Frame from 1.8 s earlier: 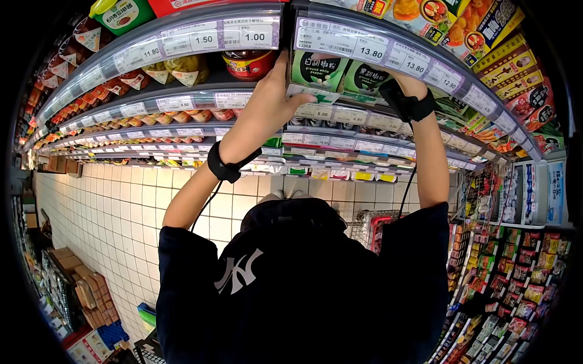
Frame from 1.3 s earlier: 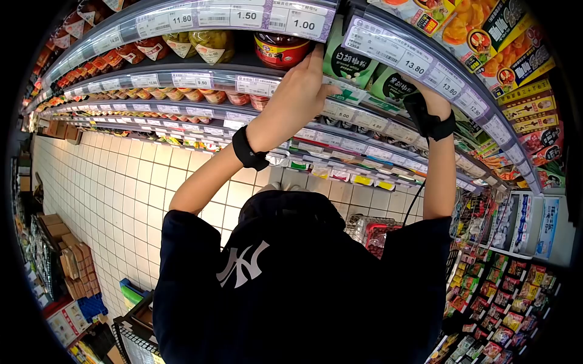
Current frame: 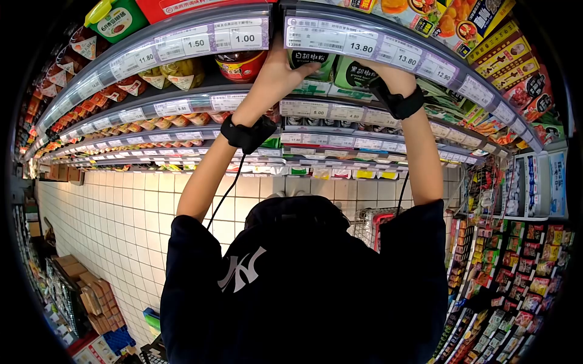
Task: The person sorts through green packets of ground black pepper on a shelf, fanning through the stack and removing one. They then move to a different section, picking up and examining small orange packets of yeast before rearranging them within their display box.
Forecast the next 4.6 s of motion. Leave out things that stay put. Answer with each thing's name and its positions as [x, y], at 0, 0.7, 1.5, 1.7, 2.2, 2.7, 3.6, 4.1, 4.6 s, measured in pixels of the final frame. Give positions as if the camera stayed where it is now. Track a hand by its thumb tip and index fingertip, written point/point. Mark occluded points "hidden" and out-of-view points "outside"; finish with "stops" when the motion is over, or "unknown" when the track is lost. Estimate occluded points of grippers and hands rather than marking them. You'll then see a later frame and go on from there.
left hand: [317, 63]/[300, 32] [296, 34]/[298, 28] [282, 35]/[287, 27] [287, 35]/[290, 24] [291, 41]/[288, 25] [297, 40]/[294, 27] [301, 46]/[288, 27] [296, 46]/[286, 29] [300, 68]/[281, 36]
right hand: [360, 63]/[356, 51] [356, 51]/[351, 40] [328, 40]/[327, 30] [322, 38]/[322, 29] [325, 57]/[323, 39] [318, 79]/[345, 50] [322, 54]/[336, 37] [316, 68]/[338, 39] [321, 93]/[325, 70]

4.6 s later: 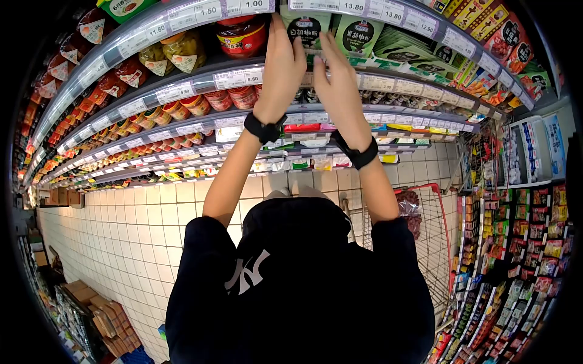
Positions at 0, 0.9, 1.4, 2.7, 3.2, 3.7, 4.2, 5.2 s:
display box of black pepper packets: [357, 40] [369, 40] [387, 54] [382, 49] [377, 46] [377, 39] [380, 34] [394, 34]
left hand: [299, 38]/[279, 11] [335, 58]/[339, 46] [342, 64]/[342, 57] [354, 88]/[355, 84] [361, 83]/[360, 77] [365, 87]/[358, 66] [365, 86]/[343, 54] [367, 85]/[353, 53]
right hand: [321, 56]/[323, 35] [358, 58]/[359, 54] [367, 67]/[369, 63] [386, 86]/[403, 65] [382, 86]/[389, 73] [408, 81]/[391, 65] [445, 81]/[399, 54] [440, 59]/[383, 37]

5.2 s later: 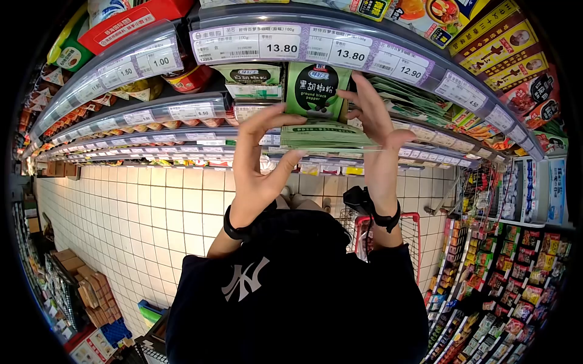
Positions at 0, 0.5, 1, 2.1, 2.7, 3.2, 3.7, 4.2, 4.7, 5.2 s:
display box of black pepper packets: [319, 107] [317, 109] [321, 109] [320, 111] [316, 139] [316, 134] [316, 134] [314, 145] stops
left hand: [304, 149]/[284, 111] [314, 147]/[298, 113] [314, 147]/[295, 117] [308, 149]/[291, 107] [299, 187]/[292, 139] [302, 185]/[290, 135] [297, 183]/[281, 131] [302, 187]/[287, 134] [300, 187]/[290, 142] [299, 188]/[285, 141]
right hand: [413, 131]/[348, 76] [385, 112]/[354, 80] [360, 117]/[345, 105] [327, 148]/[330, 119] [328, 185]/[325, 157] [338, 179]/[331, 150] [339, 135]/[346, 107] [338, 161]/[332, 148] [358, 113]/[359, 90] [342, 144]/[347, 129]

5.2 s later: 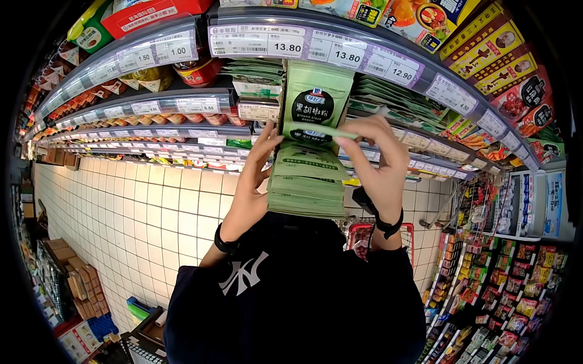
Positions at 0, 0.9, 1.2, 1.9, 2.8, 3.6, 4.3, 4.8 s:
display box of black pepper packets: [311, 139] [312, 142] [310, 144] [308, 141] [291, 148] [303, 172] stops
single green black pepper packet: hidden [321, 117] [325, 118] [395, 140] [369, 135] [340, 103] [333, 105] [334, 102]
left hand: [296, 182]/[284, 136] [296, 183]/[288, 138] [297, 182]/[274, 122] [300, 185]/[291, 149] stops
right hand: [337, 138]/[342, 124] [332, 171]/[329, 156] [348, 121]/[345, 111] [405, 111]/[352, 64] [441, 97]/[330, 54] [351, 75]/[330, 72] [334, 147]/[337, 84] [332, 150]/[353, 83]

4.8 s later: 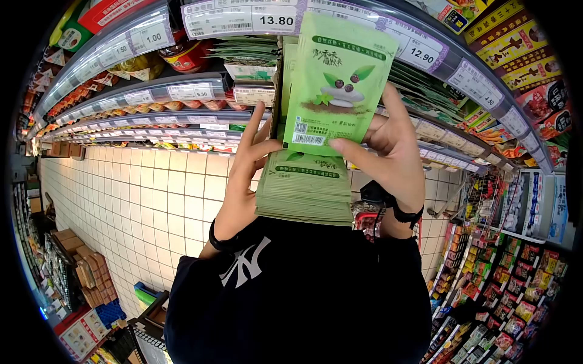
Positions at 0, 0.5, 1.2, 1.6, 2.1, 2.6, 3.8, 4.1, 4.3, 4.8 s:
display box of black pepper packets: [306, 167] [304, 169] [310, 138] [315, 124] [310, 127] [311, 136] [311, 126] stops
single green black pepper packet: [337, 86] [336, 85] [404, 116] [292, 178] [269, 154] hidden hidden hidden hidden hidden
left hand: [294, 177]/[282, 140] [291, 176]/[281, 140] [296, 178]/[284, 139] [288, 162]/[280, 122] [291, 171]/[287, 133] [295, 179]/[287, 136] [293, 177]/[279, 115] [298, 176]/[269, 107] [303, 186]/[273, 107] [300, 177]/[272, 102]
right hand: [334, 143]/[360, 64] [349, 132]/[365, 69] [387, 104]/[376, 68] [292, 117]/[266, 118] [320, 173]/[307, 145] [349, 122]/[353, 116] [354, 90]/[360, 70] [361, 114]/[362, 102] [358, 132]/[355, 120] [366, 149]/[352, 134]

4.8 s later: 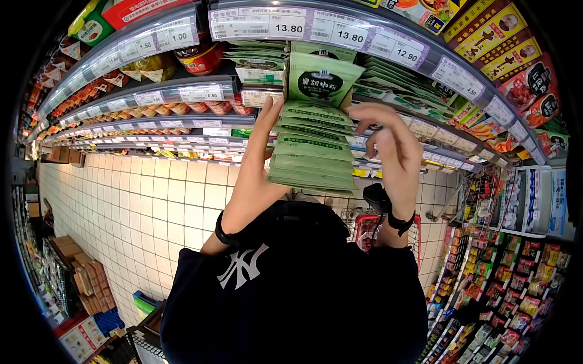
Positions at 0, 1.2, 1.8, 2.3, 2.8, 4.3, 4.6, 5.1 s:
display box of black pepper packets: [315, 120] [308, 109] [305, 113] [315, 123] [312, 134] [311, 152] stops
left hand: [306, 167]/[281, 99] [301, 144]/[342, 110] [305, 160]/[338, 93] [338, 201]/[358, 103] [340, 234]/[344, 132] [294, 177]/[314, 152] [308, 114]/[321, 65] [305, 135]/[316, 100]
right hand: [364, 133]/[352, 123] [338, 126]/[330, 111] [335, 134]/[328, 118] [334, 153]/[333, 132] [330, 173]/[333, 143] [333, 181]/[333, 147] [333, 182]/[334, 146] [338, 182]/[343, 139]

